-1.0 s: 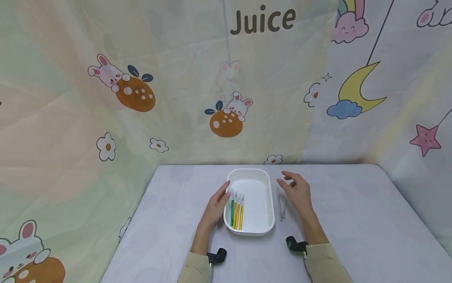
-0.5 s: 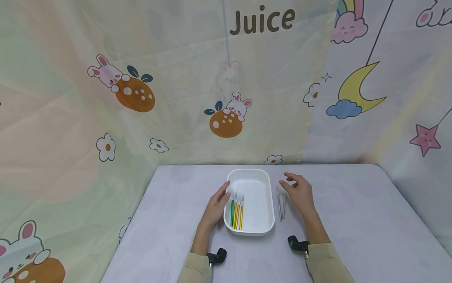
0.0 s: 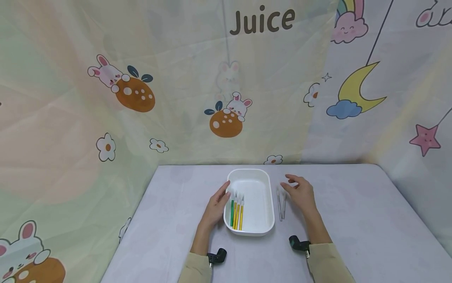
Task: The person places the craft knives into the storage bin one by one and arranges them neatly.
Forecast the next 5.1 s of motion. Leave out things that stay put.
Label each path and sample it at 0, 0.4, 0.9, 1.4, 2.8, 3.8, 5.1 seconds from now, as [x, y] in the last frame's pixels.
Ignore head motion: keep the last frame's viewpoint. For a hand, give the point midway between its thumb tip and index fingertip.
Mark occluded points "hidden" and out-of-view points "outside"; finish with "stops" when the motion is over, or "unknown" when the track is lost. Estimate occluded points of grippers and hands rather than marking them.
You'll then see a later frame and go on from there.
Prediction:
right hand: [287, 180] [287, 180] [287, 182] [287, 183] [285, 190] [287, 192] [288, 183]

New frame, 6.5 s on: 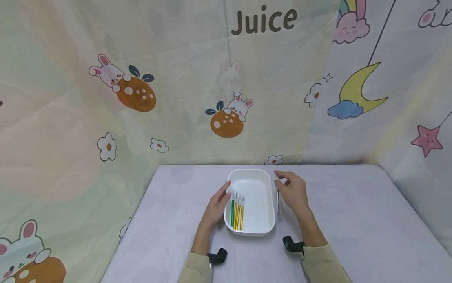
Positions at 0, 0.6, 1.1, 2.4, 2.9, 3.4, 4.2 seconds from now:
silver craft knife: [278, 194] [272, 193] [266, 194] [254, 201] [251, 205] [247, 210] [248, 212]
right hand: [278, 176] [273, 175] [266, 176] [251, 183] [248, 186] [244, 190] [244, 193]

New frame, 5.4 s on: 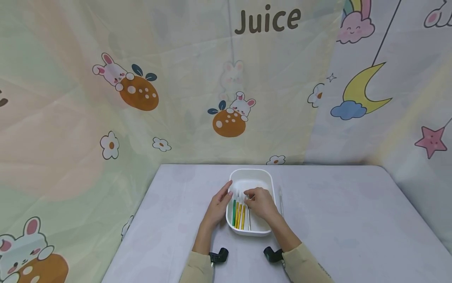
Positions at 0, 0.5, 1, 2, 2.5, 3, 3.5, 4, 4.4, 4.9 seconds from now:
right hand: [245, 199] [246, 202] [245, 202] [246, 203] [245, 202] [245, 195] [245, 189] [257, 180] [268, 177] [274, 176]

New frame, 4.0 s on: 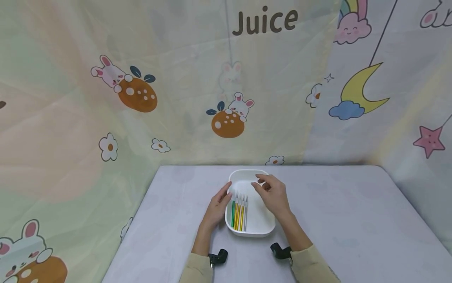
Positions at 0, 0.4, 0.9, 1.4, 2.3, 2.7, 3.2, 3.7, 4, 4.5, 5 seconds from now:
right hand: [255, 181] [267, 177] [272, 176] [276, 177] [278, 177] [279, 178] [280, 181] [281, 182] [280, 183] [279, 187] [279, 188]

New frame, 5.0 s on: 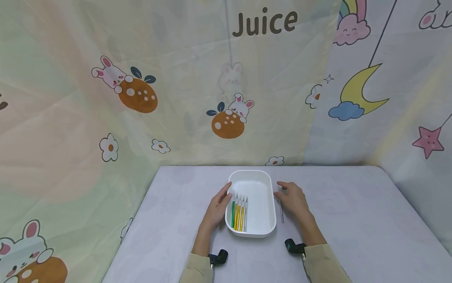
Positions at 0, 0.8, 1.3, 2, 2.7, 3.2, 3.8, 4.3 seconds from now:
silver craft knife: [281, 207] [281, 207] [283, 207] [284, 207] [284, 206] [283, 203] [281, 198] [281, 194]
right hand: [279, 189] [278, 193] [279, 194] [281, 193] [283, 190] [281, 185] [281, 179] [281, 177]

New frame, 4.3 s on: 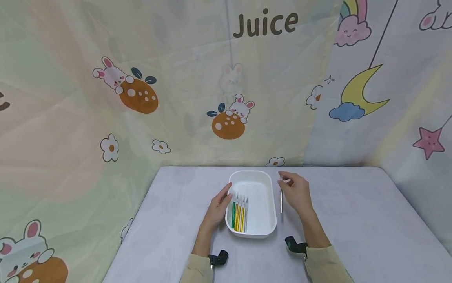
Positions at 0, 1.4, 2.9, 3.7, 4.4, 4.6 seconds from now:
silver craft knife: [281, 195] [271, 195] [258, 200] [254, 204] [250, 207] [249, 209]
right hand: [282, 177] [270, 177] [256, 183] [251, 186] [247, 188] [246, 189]

